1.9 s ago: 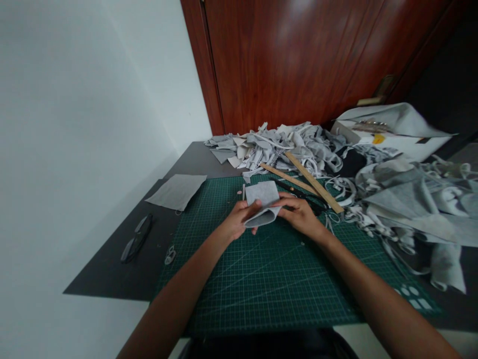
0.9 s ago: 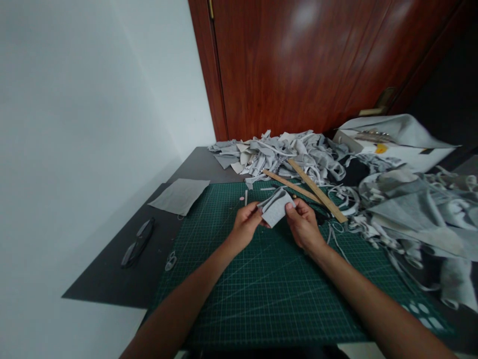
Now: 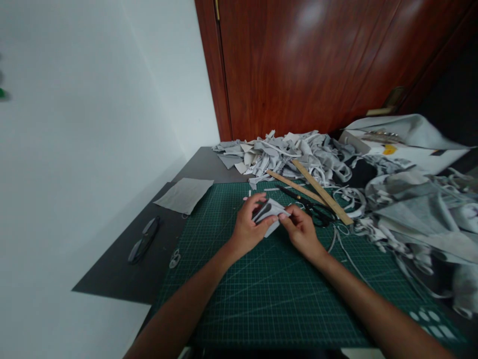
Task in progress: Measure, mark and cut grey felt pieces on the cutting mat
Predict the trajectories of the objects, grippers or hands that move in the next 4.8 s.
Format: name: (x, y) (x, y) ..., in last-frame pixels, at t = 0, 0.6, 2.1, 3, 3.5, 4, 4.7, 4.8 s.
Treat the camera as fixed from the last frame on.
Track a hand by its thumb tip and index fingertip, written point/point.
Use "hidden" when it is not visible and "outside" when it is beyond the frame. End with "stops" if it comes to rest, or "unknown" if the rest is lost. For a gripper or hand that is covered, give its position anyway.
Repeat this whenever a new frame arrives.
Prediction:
foldable grey felt piece: (270, 214) (269, 224) (286, 233) (269, 211) (272, 214) stops
left hand: (277, 217)/(266, 195) (274, 211)/(274, 217) (280, 220)/(277, 210) (255, 198)/(255, 212) (267, 209)/(256, 187) (262, 206)/(260, 201) (265, 208)/(264, 204) (266, 209)/(265, 204)
right hand: (280, 214)/(283, 223) (276, 218)/(279, 228) (273, 210)/(277, 224) (283, 207)/(284, 202) (289, 204)/(290, 209) (290, 205)/(302, 201) stops

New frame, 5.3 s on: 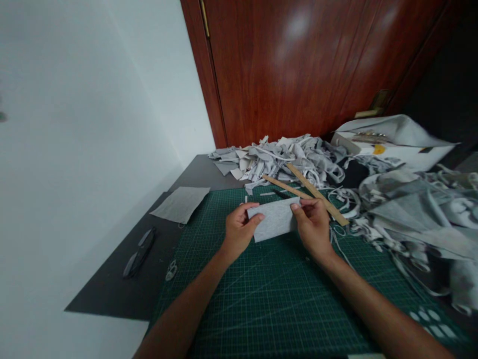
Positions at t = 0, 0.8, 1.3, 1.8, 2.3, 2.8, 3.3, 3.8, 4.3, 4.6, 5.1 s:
foldable grey felt piece: (275, 218) (272, 226) (274, 231) (273, 233) (270, 219) (270, 215) (267, 210) (270, 218) (271, 223) (272, 221) (268, 219)
left hand: (264, 216)/(260, 207) (262, 217)/(261, 215) (269, 224)/(268, 229) (270, 222)/(265, 229) (259, 210)/(256, 222) (261, 211)/(257, 221) (260, 209)/(255, 218) (263, 212)/(257, 216) (263, 216)/(258, 214) (259, 210)/(259, 213) (268, 213)/(263, 216)
right hand: (293, 204)/(302, 204) (289, 211)/(291, 214) (285, 215)/(286, 217) (283, 211)/(284, 206) (265, 225)/(265, 219) (269, 218)/(269, 218) (275, 214)/(282, 233) (279, 215)/(274, 217) (280, 220)/(279, 221) (281, 216)/(278, 221) (281, 219)/(273, 222)

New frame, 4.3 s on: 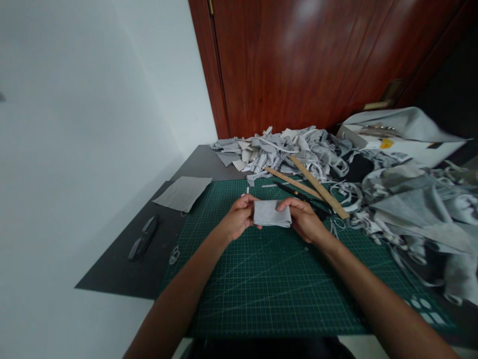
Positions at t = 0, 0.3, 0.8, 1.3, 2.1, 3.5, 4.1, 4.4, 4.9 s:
left hand: (264, 206)/(258, 205) (259, 201)/(260, 203) (269, 203)/(263, 207) (272, 210)/(266, 210) (272, 213)/(263, 213) (266, 206)/(266, 209) (269, 207)/(267, 209) (277, 217)/(273, 219) (272, 211)/(274, 208)
right hand: (281, 210)/(280, 211) (282, 206)/(278, 211) (281, 210)/(273, 212) (270, 213)/(271, 208) (269, 219)/(270, 196) (270, 214)/(276, 196) (275, 208)/(278, 208) (274, 211)/(277, 210) (278, 204)/(278, 212)

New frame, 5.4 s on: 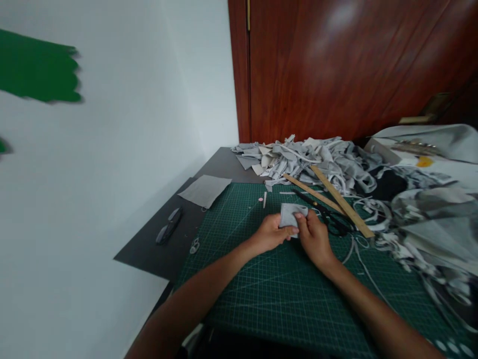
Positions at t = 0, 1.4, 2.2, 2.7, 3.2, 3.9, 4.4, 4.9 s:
foldable grey felt piece: (293, 217) (440, 273) (440, 273) (394, 265) (415, 238) (442, 204) stops
flat grey felt square: (205, 190) (201, 187) (269, 212) (270, 212) (268, 211) (261, 212) (267, 231) (272, 240)
left hand: (301, 229)/(296, 226) (221, 192)/(216, 190) (269, 204)/(263, 212) (247, 201)/(244, 202) (251, 202)/(248, 200) (251, 189)/(243, 190) (253, 193)/(251, 190) (290, 251)/(287, 223)
right hand: (297, 213)/(299, 222) (354, 195)/(350, 199) (377, 216)/(401, 218) (376, 208)/(380, 215) unknown

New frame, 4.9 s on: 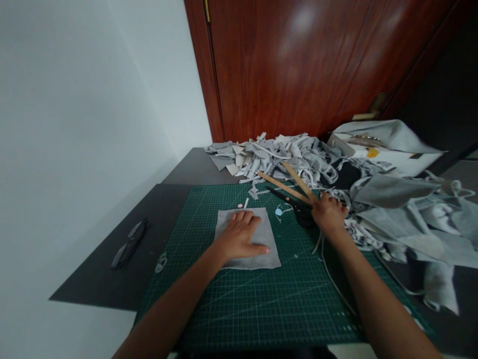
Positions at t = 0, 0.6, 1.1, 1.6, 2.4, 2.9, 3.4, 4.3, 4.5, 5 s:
wide wooden ruler: (308, 191) (254, 216) (243, 259) (246, 277) (239, 283) (243, 290) (247, 294) stops
left hand: (267, 253)/(263, 224) (280, 270)/(274, 245) (249, 267)/(246, 247) (252, 279)/(256, 274) (255, 290)/(262, 276) (257, 296)/(265, 287) (261, 296)/(270, 291) (270, 303)/(277, 286) (270, 303)/(278, 287) (276, 304)/(276, 286)
right hand: (315, 203)/(319, 198) (275, 218)/(277, 227) (267, 250)/(261, 253) (272, 271)/(265, 265) (277, 218)/(276, 214) (308, 202)/(311, 202) (274, 218)/(274, 214) (257, 259)/(254, 248) (257, 259)/(254, 248) (256, 251)/(257, 240)

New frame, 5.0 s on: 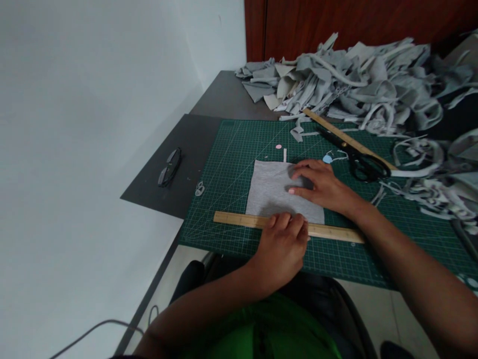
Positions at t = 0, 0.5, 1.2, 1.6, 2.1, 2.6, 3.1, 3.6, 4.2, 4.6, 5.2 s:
left hand: (304, 237)/(306, 224) (299, 238)/(307, 223) (301, 235)/(307, 222) (304, 235)/(308, 217) (290, 220)/(297, 224) (295, 222)/(298, 222) (295, 224)/(298, 224) (295, 224)/(298, 225) (311, 243)/(299, 225) (339, 270)/(302, 219) (338, 272)/(310, 222)
right hand: (289, 191)/(290, 181) (300, 171)/(301, 168) (301, 171)/(300, 170) (296, 181)/(294, 181) (293, 185)/(292, 188) (292, 188)/(293, 188) stops

